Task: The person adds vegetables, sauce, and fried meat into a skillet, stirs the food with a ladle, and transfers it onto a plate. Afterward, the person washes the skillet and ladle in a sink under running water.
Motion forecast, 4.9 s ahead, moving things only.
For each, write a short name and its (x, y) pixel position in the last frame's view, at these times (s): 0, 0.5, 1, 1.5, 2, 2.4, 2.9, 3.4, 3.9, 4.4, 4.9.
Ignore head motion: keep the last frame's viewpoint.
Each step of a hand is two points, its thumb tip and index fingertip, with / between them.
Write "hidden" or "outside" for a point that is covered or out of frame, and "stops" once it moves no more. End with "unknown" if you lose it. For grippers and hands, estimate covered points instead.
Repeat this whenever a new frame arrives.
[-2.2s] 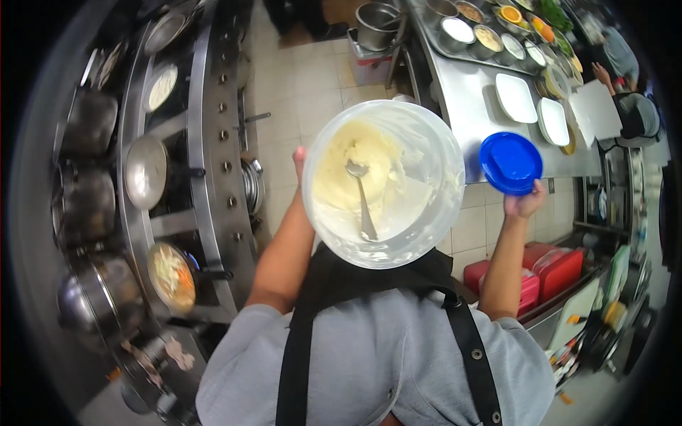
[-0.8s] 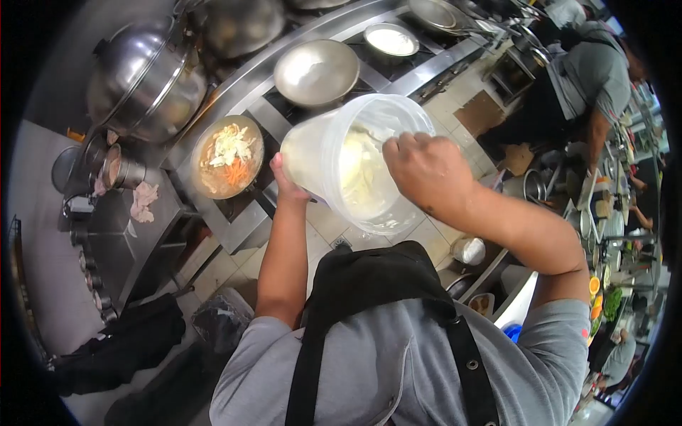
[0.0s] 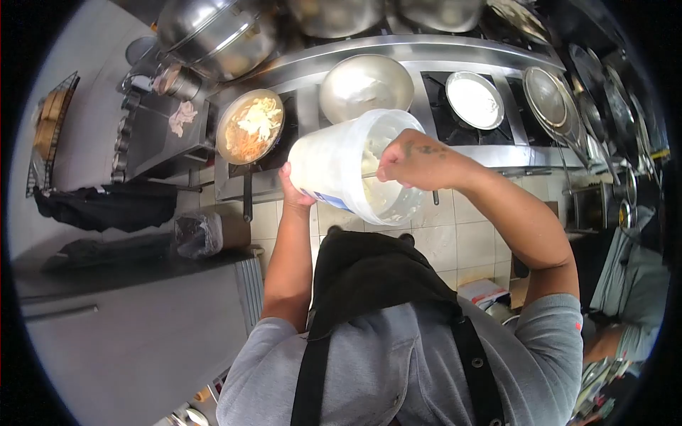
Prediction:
translucent plastic tub: (354, 166) (338, 131) (325, 132) hidden hidden hidden (311, 114) (369, 405) outside (470, 393) (501, 364)
metal spoon: (369, 174) (342, 117) (366, 47) (375, 89) (375, 93) (377, 97) (387, 187) (392, 314) (388, 400) (456, 386) (487, 371)
left hand: (283, 160)/(313, 140) (271, 151)/(298, 128) (269, 153)/(293, 134) unknown
right hand: (384, 173)/(391, 174) (371, 109)/(376, 115) (395, 47)/(396, 53) (389, 94)/(390, 93) (388, 93)/(390, 89) (390, 103)/(393, 103) (374, 172)/(382, 163) outside/(351, 425) outside outside (493, 416)/outside

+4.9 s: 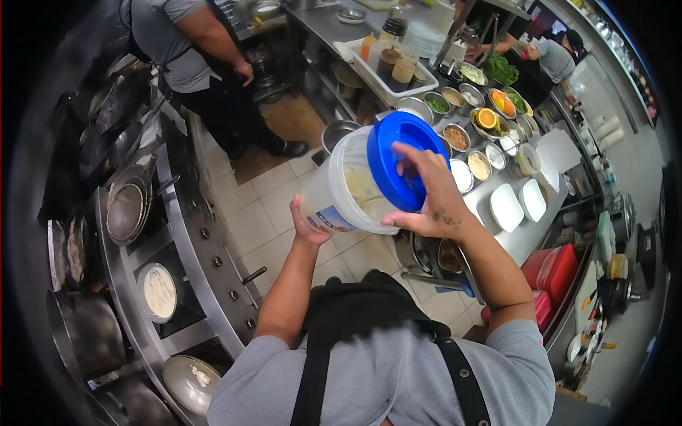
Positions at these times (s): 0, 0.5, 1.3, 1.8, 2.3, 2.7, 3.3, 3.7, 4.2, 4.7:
translucent plastic tub: (354, 186) (350, 151) (332, 18) outside (419, 35) (420, 46) (414, 49) (407, 53) (407, 53) hidden
blue plastic lid: (407, 160) (397, 110) outside outside (424, 8) (427, 27) (422, 30) (418, 34) (418, 34) hidden
wire mesh strainer: (126, 211) (126, 211) (126, 211) (126, 211) (126, 211) (126, 211) (126, 211) (126, 211) (126, 211) (79, 192)
left hand: (293, 192)/(329, 178) (307, 147)/(336, 136) (303, 12)/outside (343, 2)/outside (275, 85)/(273, 74) (247, 134)/(238, 126) (253, 264)/(233, 255) (248, 382)/(250, 387) (247, 384)/(251, 379) (247, 374)/(253, 366)
right hand: (392, 219)/(398, 161) (399, 149)/(392, 88) outside outside (405, 17)/(411, 10) (418, 38)/(426, 27) outside (218, 232)/(213, 226) (154, 208)/(151, 189) (115, 168)/(117, 170)

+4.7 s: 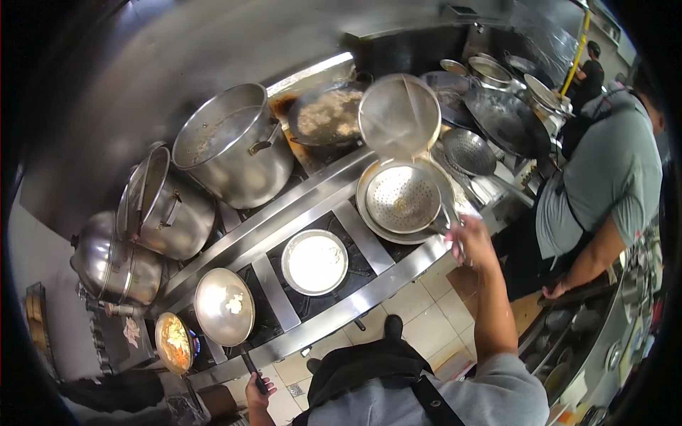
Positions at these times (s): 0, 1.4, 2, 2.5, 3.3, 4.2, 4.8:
wire mesh strainer: (400, 116) (344, 96) (366, 85) (345, 111) (347, 102) (330, 115) (331, 119)
left hand: (251, 370)/(260, 372) (294, 412)/(300, 414) (255, 371)/(254, 377) (257, 373)/(260, 378) stops
right hand: (450, 221)/(447, 222) (374, 134)/(372, 138) (409, 111)/(410, 114) (385, 128)/(387, 132) (395, 123)/(397, 128) (377, 135)/(373, 136) (384, 131)/(383, 132)

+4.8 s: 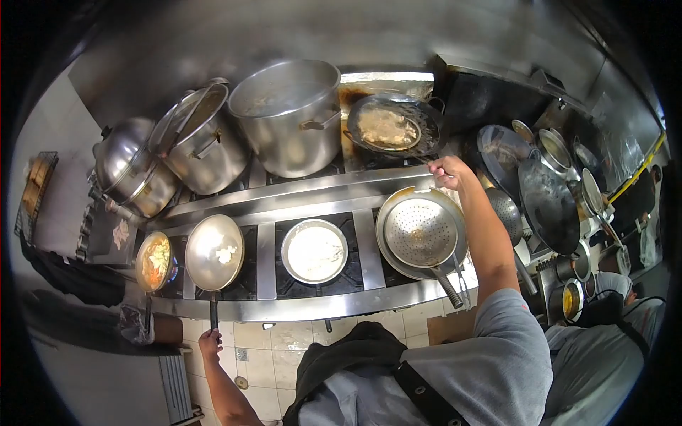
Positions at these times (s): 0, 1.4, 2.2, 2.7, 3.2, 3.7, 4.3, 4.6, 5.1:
wire mesh strainer: (390, 129) (402, 129) (390, 249) (404, 240) (267, 252) (176, 248) (192, 235) (297, 139) (436, 95)
fried meat pieces: (385, 128) (408, 122) (400, 239) (413, 233) (292, 229) (213, 265) (216, 263) (221, 259) (224, 255)
left hand: (216, 327)/(218, 329) (225, 317)/(227, 319) (213, 318)/(216, 323) (221, 324)/(217, 327) (209, 331)/(206, 328) (193, 328)/(191, 325) (197, 324)/(197, 323) (198, 318)/(209, 321) (201, 359)/(215, 363)
right hand: (432, 164)/(430, 164) (427, 181)/(424, 184) (388, 311)/(385, 312) (409, 314)/(405, 319) (317, 368)/(314, 361) (212, 362)/(216, 358) (230, 347)/(230, 347) (348, 263)/(344, 273) (455, 156)/(456, 155)

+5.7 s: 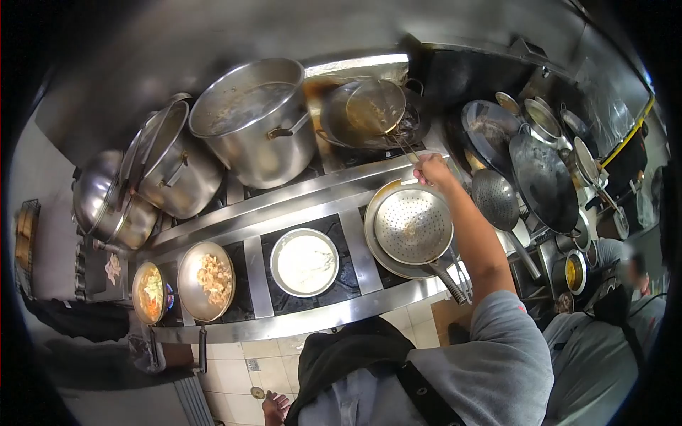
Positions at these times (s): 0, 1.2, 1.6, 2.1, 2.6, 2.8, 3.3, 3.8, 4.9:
wire mesh strainer: (376, 106) (407, 100) (380, 117) (363, 118) (420, 83) (411, 92) (375, 111) (358, 117) (377, 116)
left hand: (266, 387)/(273, 389) (287, 391)/(293, 392) (295, 392)/(301, 392) (289, 387)/(295, 388) (290, 386)/(297, 387) (291, 389)/(298, 390) (292, 392)/(299, 392) (291, 388)/(298, 388) (291, 386)/(296, 387)
right hand: (417, 162)/(417, 165) (447, 153)/(446, 158) (431, 160)/(432, 164) (420, 167)/(420, 164) (447, 144)/(446, 147) (442, 147)/(443, 149) (413, 157)/(414, 162) (411, 163)/(409, 163) (433, 161)/(432, 161)

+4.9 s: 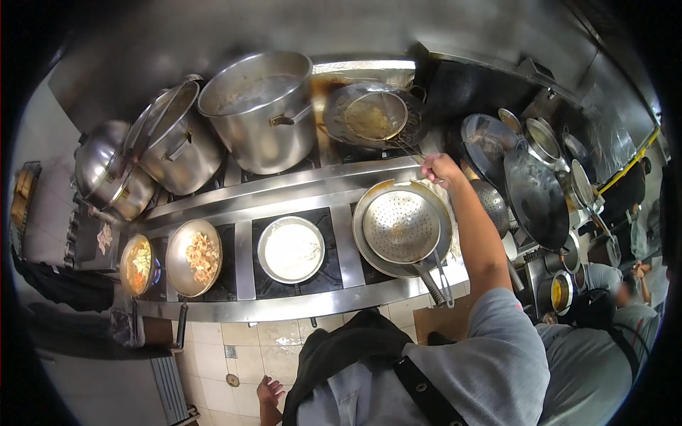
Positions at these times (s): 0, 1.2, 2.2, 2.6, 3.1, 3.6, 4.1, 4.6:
wire mesh strainer: (376, 115) (402, 97) (367, 115) (412, 94) (469, 102) (459, 125) (397, 210) (359, 233)
left hand: (264, 372)/(269, 375) (264, 375)/(270, 377) (266, 371)/(272, 373) (266, 363)/(272, 365) (279, 359)/(283, 361) (275, 371)/(278, 372) (211, 373)/(219, 373) (184, 322)/(192, 327)
right hand: (425, 162)/(424, 163) (431, 146)/(430, 152) (413, 172)/(414, 175) (442, 179)/(442, 175) (479, 165)/(471, 159) (471, 164)/(459, 159) (405, 292)/(403, 288) (351, 290)/(366, 280)

